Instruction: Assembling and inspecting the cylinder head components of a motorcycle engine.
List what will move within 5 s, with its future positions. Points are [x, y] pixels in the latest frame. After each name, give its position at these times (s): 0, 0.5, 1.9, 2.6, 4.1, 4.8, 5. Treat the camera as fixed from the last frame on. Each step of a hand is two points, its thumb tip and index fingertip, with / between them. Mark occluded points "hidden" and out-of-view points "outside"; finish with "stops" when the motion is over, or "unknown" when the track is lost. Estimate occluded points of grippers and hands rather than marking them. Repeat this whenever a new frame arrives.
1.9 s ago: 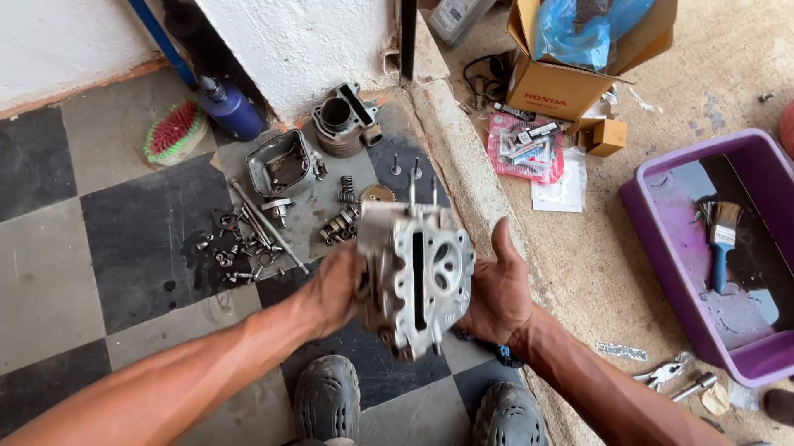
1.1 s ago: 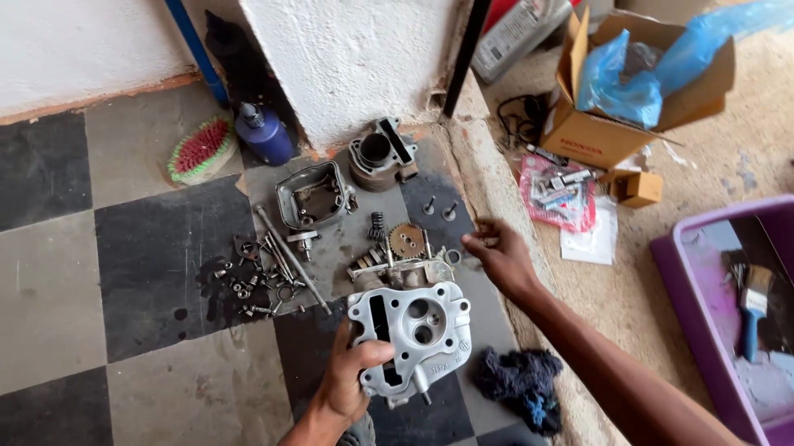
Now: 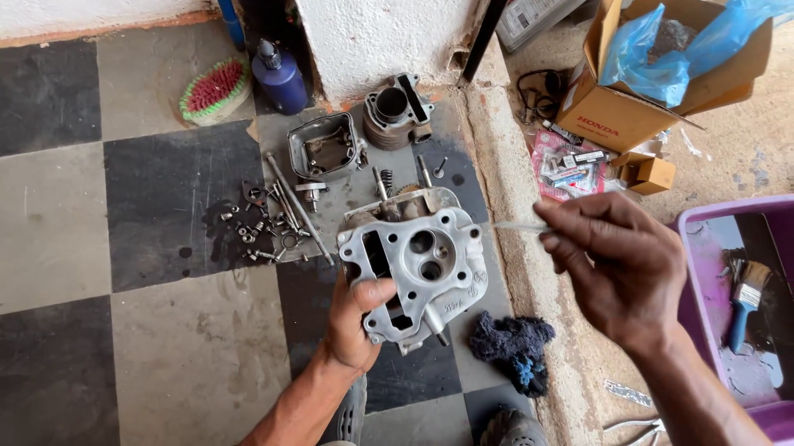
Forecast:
aluminium cylinder head: [412, 270] [423, 279] [424, 284] [411, 294] [430, 299] [439, 308] [438, 309]
steel engine valve: [521, 227] [452, 257] [452, 262] [421, 267] [449, 284] hidden hidden
steel engine valve: [440, 167] [440, 167] [440, 167] [440, 167] [601, 311] [522, 354] [513, 354]
left hand: [381, 288]/[403, 249] [406, 297]/[420, 260] [411, 302]/[414, 260] [393, 308]/[405, 276] [411, 346]/[403, 252] [420, 383]/[390, 245] [421, 383]/[391, 247]
right hand: [548, 233]/[546, 209] [498, 280]/[468, 248] [478, 288]/[473, 274] [492, 191]/[496, 176] [634, 301]/[649, 291] [546, 356]/[552, 354] [539, 355]/[546, 347]

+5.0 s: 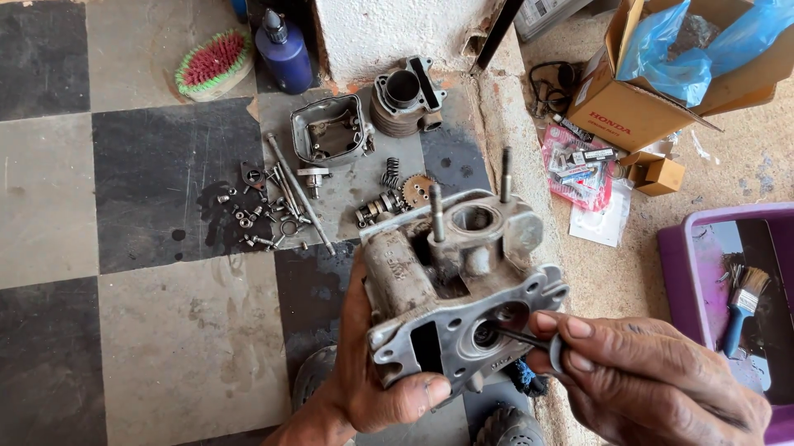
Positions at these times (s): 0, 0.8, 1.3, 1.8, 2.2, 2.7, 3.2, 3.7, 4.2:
aluminium cylinder head: [459, 295] [436, 270] [413, 238] [457, 302] [479, 392] [396, 344] [419, 329] [448, 313] [476, 332]
steel engine valve: [538, 344] [476, 282] [441, 228] hidden hidden hidden hidden hidden hidden
dark blue rag: [526, 375] [526, 375] [526, 375] [526, 375] [526, 375] [526, 375] [608, 316] outside [786, 319]
left hand: [443, 370]/[408, 229] [425, 316]/[408, 224] [390, 241]/[408, 213] [408, 257]/[463, 263] [419, 444]/[456, 345] [337, 304]/[396, 301] [318, 324]/[367, 329] [356, 330]/[397, 346] [402, 308]/[438, 333]
right hand: [563, 347]/[572, 338] [490, 298]/[498, 298] [453, 353]/[490, 228] [490, 363]/[475, 282] outside/[481, 370] [510, 328]/[516, 286] [550, 301]/[553, 297] [578, 316]/[547, 274] [517, 344]/[516, 316]

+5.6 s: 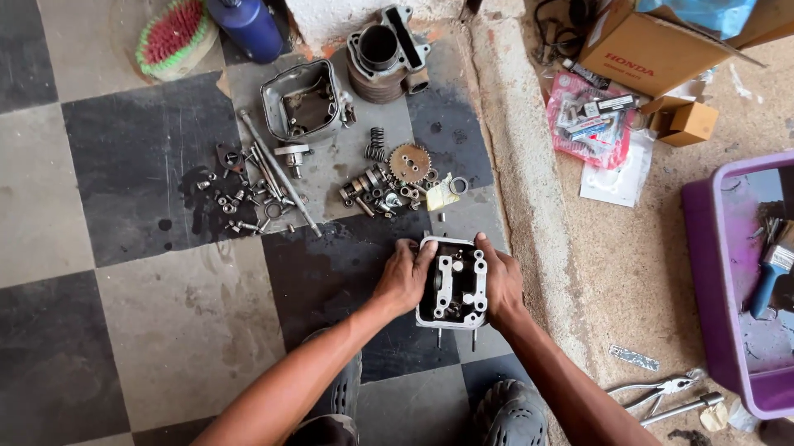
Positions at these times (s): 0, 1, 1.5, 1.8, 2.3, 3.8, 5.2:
aluminium cylinder head: [450, 284] [454, 271] [456, 273] [459, 276] [451, 266] [447, 286] [451, 296]
left hand: [431, 242]/[418, 254] [445, 327]/[432, 221] [444, 329]/[436, 222] [440, 322]/[441, 231] [427, 314]/[434, 221] [413, 265]/[438, 242] [413, 282]/[452, 262]
right hand: [482, 238]/[466, 266] [490, 249]/[477, 254] [498, 252]/[490, 253] [500, 232]/[512, 218] [453, 168]/[445, 165] [492, 263]/[472, 268] [465, 273]/[465, 274]

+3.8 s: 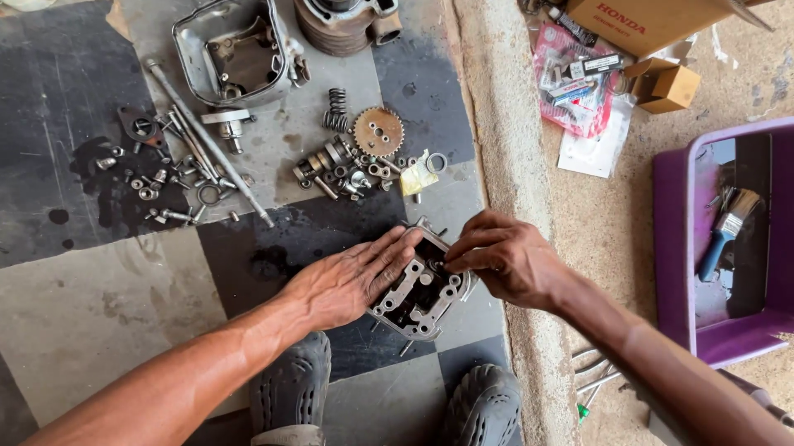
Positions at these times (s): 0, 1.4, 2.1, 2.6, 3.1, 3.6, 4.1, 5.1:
aluminium cylinder head: [419, 285] [423, 295] [423, 298] [423, 297] [424, 298] [430, 285] [431, 282] [438, 276]
left hand: [378, 262]/[407, 233] [378, 279]/[424, 256] [356, 334]/[446, 280] [361, 326]/[441, 289] [368, 337]/[439, 274] [383, 333]/[424, 242] [389, 333]/[424, 239] [392, 324]/[425, 233]
right hand: [471, 262]/[450, 269] [443, 276]/[443, 278] [481, 306]/[458, 296] [473, 301]/[449, 294] [474, 293]/[451, 286] [402, 192]/[389, 182] [345, 187]/[323, 173] [379, 174]/[373, 170]

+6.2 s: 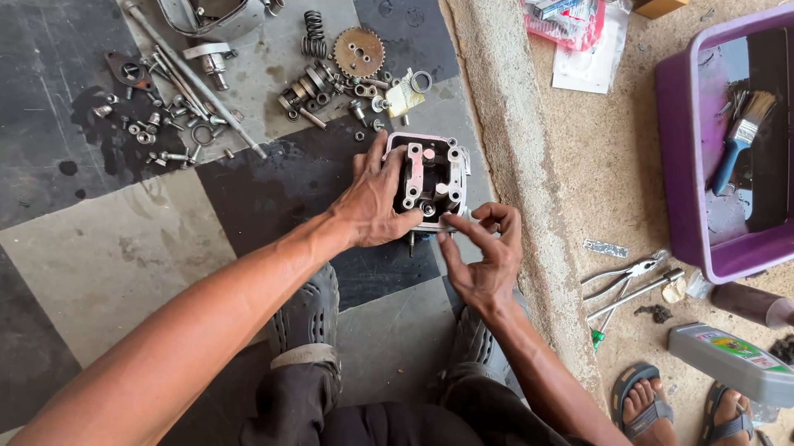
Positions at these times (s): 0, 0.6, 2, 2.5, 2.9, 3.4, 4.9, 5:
aluminium cylinder head: [426, 183] [427, 180] [430, 182] [430, 182] [428, 179] [427, 177] [438, 167] [443, 169]
left hand: [416, 219]/[410, 148] [417, 211]/[404, 141] [420, 217]/[402, 147] [422, 215]/[400, 147] [418, 214]/[395, 144] [424, 220]/[395, 148] [415, 230]/[401, 144] [415, 234]/[405, 147]
right hand: [442, 236]/[450, 220] [426, 236]/[435, 213] [419, 237]/[438, 220] [408, 75]/[400, 70] [393, 69]/[379, 66] [462, 214]/[462, 217] [446, 205]/[462, 205] [440, 204]/[457, 204]

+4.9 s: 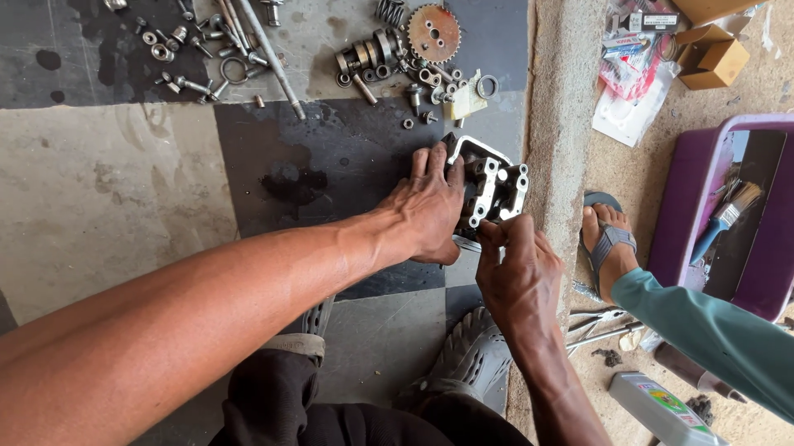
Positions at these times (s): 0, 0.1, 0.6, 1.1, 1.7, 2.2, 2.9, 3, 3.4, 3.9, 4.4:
aluminium cylinder head: [486, 192] [489, 195] [485, 194] [481, 196] [481, 186] [480, 180] [482, 211] [482, 208] [477, 213] [487, 219] [488, 215]
small valve stem seal: hidden hidden hidden hidden hidden hidden hidden hidden hidden [555, 188] [512, 207]
left hand: [444, 251]/[451, 155] [441, 254]/[452, 158] [442, 245]/[449, 157] [459, 260]/[451, 157] [464, 252]/[454, 148] [461, 244]/[454, 142] [449, 251]/[463, 162] [440, 244]/[461, 160] [437, 225]/[462, 166] [430, 218]/[475, 177] [429, 219]/[478, 183]
right hand: [483, 233]/[502, 240] [478, 232]/[500, 238] [484, 239]/[514, 237] [488, 236]/[532, 226] [484, 227]/[522, 219] [482, 224]/[511, 217] [483, 103]/[476, 98] [446, 77]/[447, 69] [434, 64]/[435, 57] [567, 191]/[562, 189] [530, 215]/[524, 209]

